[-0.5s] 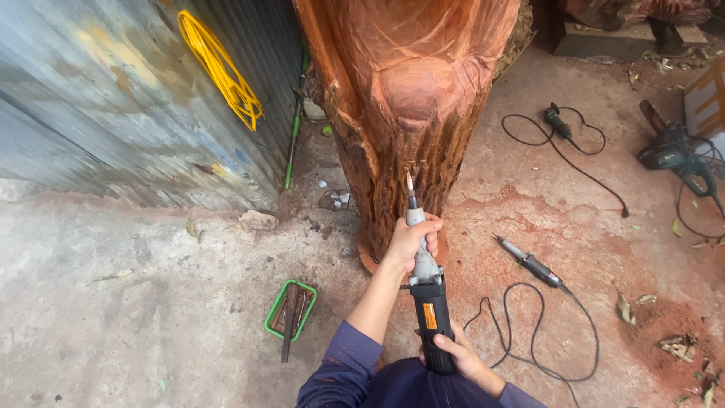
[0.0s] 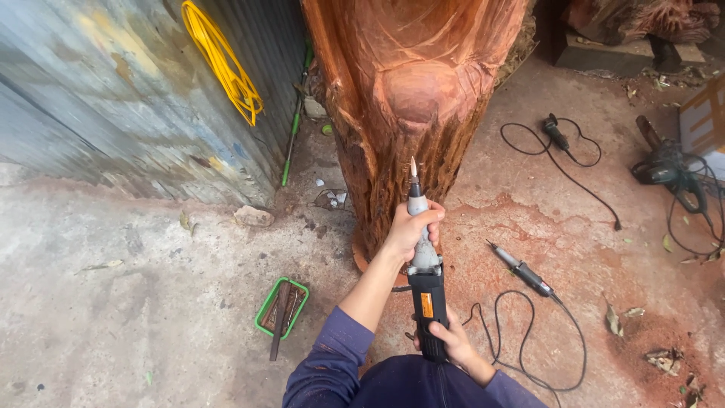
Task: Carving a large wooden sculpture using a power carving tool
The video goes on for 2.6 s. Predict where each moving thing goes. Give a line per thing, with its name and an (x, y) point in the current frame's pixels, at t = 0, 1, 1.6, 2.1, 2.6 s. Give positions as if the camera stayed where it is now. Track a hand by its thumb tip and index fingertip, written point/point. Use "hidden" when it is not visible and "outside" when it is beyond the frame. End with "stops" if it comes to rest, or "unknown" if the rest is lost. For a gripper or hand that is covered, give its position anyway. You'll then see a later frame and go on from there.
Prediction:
black and grey power die grinder: (426, 270) (426, 210) (433, 211) stops
left hand: (444, 214)/(441, 215) (446, 156)/(444, 148) (455, 164)/(447, 162) (442, 159)/(442, 148) (448, 161)/(441, 157)
right hand: (430, 325)/(423, 307) (405, 265)/(416, 264) (415, 266)/(416, 258) (432, 250)/(440, 246) (417, 262)/(426, 258)

